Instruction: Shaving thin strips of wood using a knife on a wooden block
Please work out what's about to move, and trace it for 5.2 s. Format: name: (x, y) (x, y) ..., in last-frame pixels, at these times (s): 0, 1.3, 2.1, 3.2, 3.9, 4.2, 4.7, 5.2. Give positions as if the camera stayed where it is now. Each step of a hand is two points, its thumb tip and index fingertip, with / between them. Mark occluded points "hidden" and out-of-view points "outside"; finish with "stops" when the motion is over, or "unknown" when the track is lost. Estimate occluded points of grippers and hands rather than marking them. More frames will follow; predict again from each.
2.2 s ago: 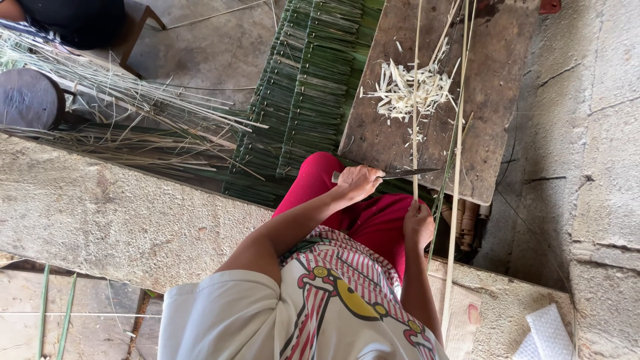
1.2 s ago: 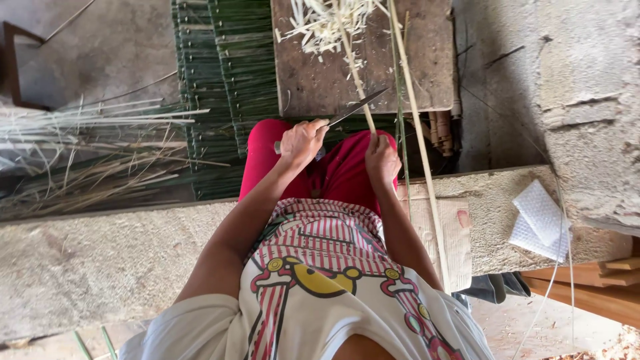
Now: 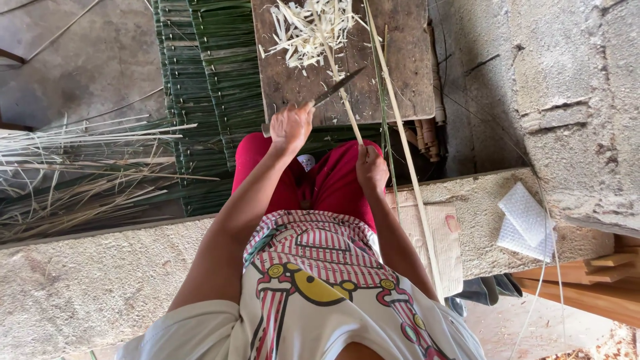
long-bladed knife: (315, 101) (327, 129) (328, 129) (323, 109) (324, 129) (322, 127) (328, 120) (312, 82)
thin pale wood strip: (338, 80) (348, 71) (346, 76) (345, 74) (343, 78) stops
left hand: (312, 112)/(312, 108) (321, 135)/(323, 133) (321, 135)/(322, 133) (320, 116)/(320, 119) (317, 133)/(318, 132) (316, 132)/(317, 131) (320, 128)/(322, 123) (308, 94)/(311, 92)

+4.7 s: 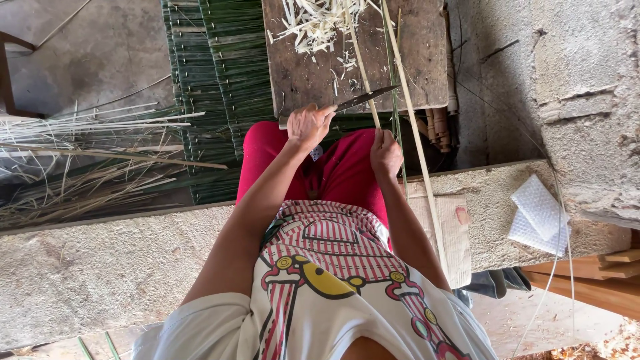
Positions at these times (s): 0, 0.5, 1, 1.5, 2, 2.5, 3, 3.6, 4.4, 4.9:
long-bladed knife: (339, 107) (324, 68) (340, 109) (323, 69) (346, 108) (339, 108) (337, 107) (327, 96) (335, 106) (365, 91)
left hand: (332, 115)/(333, 111) (319, 80)/(323, 78) (333, 115)/(336, 114) (320, 80)/(322, 80) (339, 114)/(339, 115) (333, 115)/(335, 112) (331, 111)/(333, 111) (328, 102)/(329, 101) (326, 115)/(329, 111) (352, 101)/(355, 99)

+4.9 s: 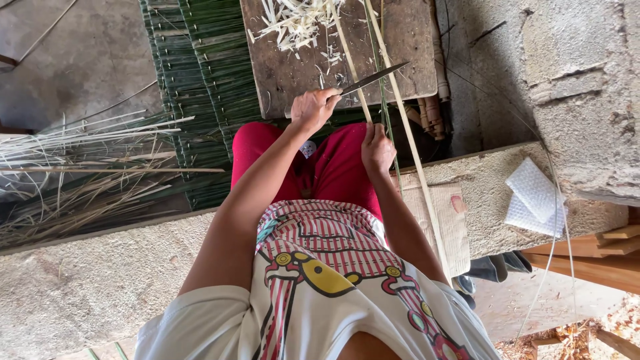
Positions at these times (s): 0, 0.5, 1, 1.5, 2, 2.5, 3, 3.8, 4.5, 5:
long-bladed knife: (350, 88) (352, 88) (350, 86) (350, 81) (350, 86) (336, 51) (351, 90) (342, 87) (347, 89) (315, 104)
left hand: (337, 99)/(340, 97) (338, 98)/(340, 97) (340, 93)/(340, 94) (340, 87)/(334, 97) (339, 94)/(340, 94) (322, 58)/(322, 69) (341, 98)/(341, 101) (333, 96)/(333, 96) (335, 100)/(338, 94) (303, 115)/(308, 111)

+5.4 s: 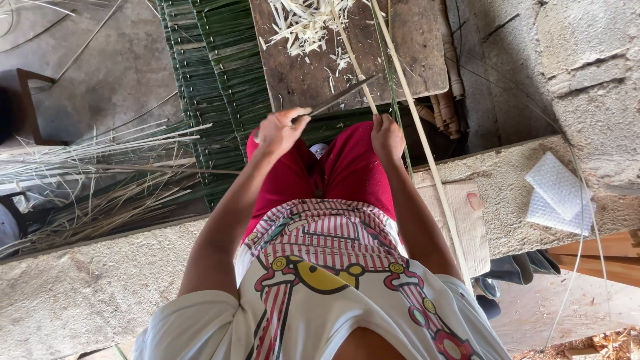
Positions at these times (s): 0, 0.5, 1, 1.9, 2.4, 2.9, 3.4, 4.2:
long-bladed knife: (316, 111) (338, 114) (335, 117) (335, 118) (342, 110) (336, 70) (344, 104) (334, 58)
left hand: (308, 120)/(311, 113) (329, 123)/(331, 120) (328, 125)/(330, 122) (329, 125)/(329, 121) (335, 122)/(337, 114) (328, 81)/(331, 80) (339, 111)/(341, 111) (326, 67)/(327, 70)

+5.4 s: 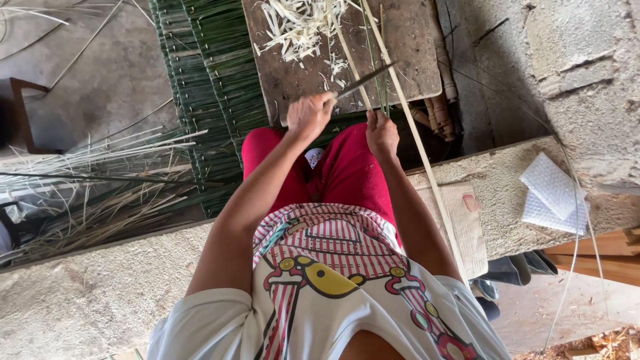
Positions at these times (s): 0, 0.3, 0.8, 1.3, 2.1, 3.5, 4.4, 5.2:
long-bladed knife: (339, 94) (328, 92) (333, 105) (333, 105) (305, 75) (322, 115) (327, 119) (331, 112)
thin pale wood strip: (349, 56) (341, 55) (340, 57) (344, 54) (344, 52) (365, 107) (343, 67) (348, 71)
left hand: (333, 101)/(336, 103) (325, 103)/(328, 99) (327, 116)/(330, 110) (326, 116)/(329, 109) (304, 82)/(306, 75) (318, 126)/(317, 120) (324, 128)/(324, 121) (326, 121)/(327, 117)
right hand: (370, 111)/(370, 123) (369, 113)/(370, 124) (368, 113)/(371, 125) (370, 112)/(372, 125) (371, 113)/(374, 126) (372, 128)/(364, 129) (364, 121)/(364, 127) (368, 118)/(374, 131)

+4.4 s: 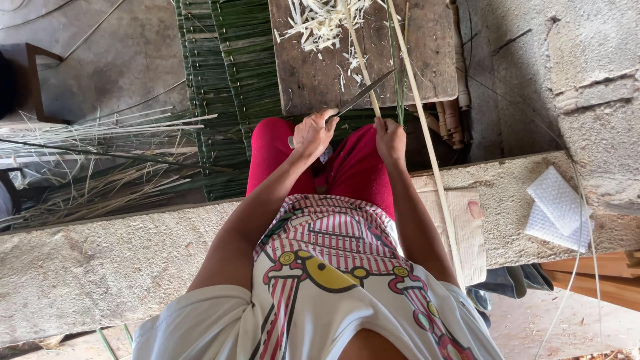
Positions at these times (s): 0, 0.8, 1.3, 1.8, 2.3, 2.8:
long-bladed knife: (341, 110) (345, 104) (356, 90) (351, 58) (349, 98) (351, 90)
thin pale wood strip: (361, 60) (366, 65) (378, 62) (373, 61) (367, 63) (367, 59)
left hand: (338, 119)/(337, 112) (340, 112)/(341, 109) (346, 99)/(347, 93) (346, 62)/(344, 62) (345, 106)/(347, 105) (345, 100)/(346, 95)

